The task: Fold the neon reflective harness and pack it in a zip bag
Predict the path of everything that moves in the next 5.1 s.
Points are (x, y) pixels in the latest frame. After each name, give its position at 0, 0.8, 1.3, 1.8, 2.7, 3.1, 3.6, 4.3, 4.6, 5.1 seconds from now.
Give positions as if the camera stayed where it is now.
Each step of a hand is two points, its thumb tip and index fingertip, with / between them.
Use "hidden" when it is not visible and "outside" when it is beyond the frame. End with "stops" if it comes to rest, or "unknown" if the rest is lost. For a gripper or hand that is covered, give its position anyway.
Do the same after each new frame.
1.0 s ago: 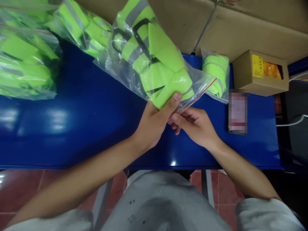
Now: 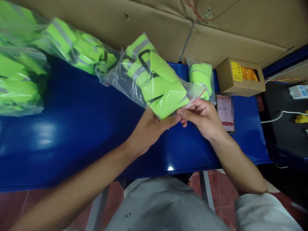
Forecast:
zip bag with neon reflective harness: (154, 78) (148, 62) (148, 66) (160, 81) (151, 77) (156, 77) (165, 90) (144, 59) (147, 63) (142, 62)
left hand: (188, 115)/(181, 114) (186, 117)/(177, 115) (182, 116)/(173, 110) (180, 124)/(178, 110) (184, 120)/(174, 111) (182, 122)/(174, 103) (191, 120)/(181, 107) (182, 116)/(175, 99) (183, 113)/(178, 101) (182, 113)/(173, 100)
right hand: (176, 115)/(179, 112) (196, 95)/(196, 98) (181, 107)/(185, 106) (188, 99)/(191, 104) (186, 103)/(187, 104) (205, 89)/(204, 92) (199, 95)/(200, 96) (177, 114)/(180, 111) (177, 112)/(179, 112) (174, 113)/(177, 112)

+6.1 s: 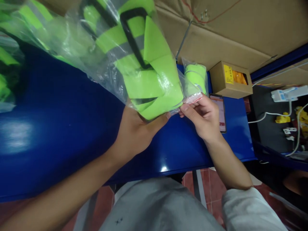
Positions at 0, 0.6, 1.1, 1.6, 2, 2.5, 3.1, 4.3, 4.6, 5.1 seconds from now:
zip bag with neon reflective harness: (137, 58) (142, 58) (156, 80) (150, 71) (158, 80) (149, 71) (155, 83) (164, 87) (176, 90) (172, 85)
left hand: (176, 113)/(173, 103) (176, 115)/(174, 104) (178, 118)/(171, 111) (173, 115)/(168, 114) (176, 122)/(173, 116) (172, 122)/(164, 122) (163, 132)/(161, 122) (158, 99)/(146, 81) (155, 77)/(169, 98) (160, 101)/(163, 88)
right hand: (181, 107)/(182, 108) (173, 117)/(172, 112) (180, 109)/(179, 112) (173, 109)/(174, 112) (178, 107)/(178, 109) (176, 109)/(172, 108) (186, 99)/(183, 109) (178, 98)/(174, 103) (145, 118)/(142, 113) (163, 122)/(156, 116)

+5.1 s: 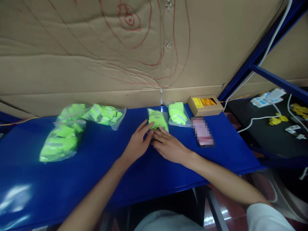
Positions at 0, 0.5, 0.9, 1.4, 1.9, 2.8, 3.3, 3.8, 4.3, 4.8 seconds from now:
zip bag with neon reflective harness: (158, 121) (163, 117) (166, 115) stops
left hand: (152, 132)/(154, 123) (162, 123)/(159, 115) (165, 121)/(162, 112) (165, 127)/(165, 117) (172, 126)/(169, 115) (166, 121)/(170, 115) (169, 116)/(171, 117) (170, 118)/(170, 115) (162, 133)/(162, 118) (116, 126)/(122, 123)
right hand: (156, 145)/(152, 143) (180, 124)/(176, 118) (183, 124)/(179, 118) (183, 125)/(182, 114) (184, 121)/(185, 113) (175, 129)/(170, 121) (175, 132)/(171, 127) (172, 131)/(171, 127) (169, 131)/(169, 118) (159, 147)/(156, 144)

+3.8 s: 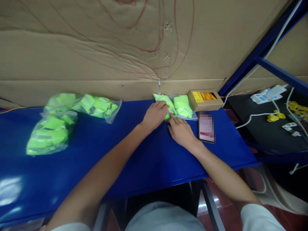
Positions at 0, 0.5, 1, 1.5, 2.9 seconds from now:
zip bag with neon reflective harness: (99, 107) (99, 107) (95, 106) (132, 124) (132, 122)
left hand: (168, 111)/(169, 108) (159, 127)/(159, 111) (110, 118)/(117, 115) (146, 140)/(150, 140) (141, 139)/(142, 140)
right hand: (170, 125)/(169, 122) (166, 126)/(167, 112) (156, 142)/(152, 138) (146, 134)/(153, 140) (141, 138)/(148, 140)

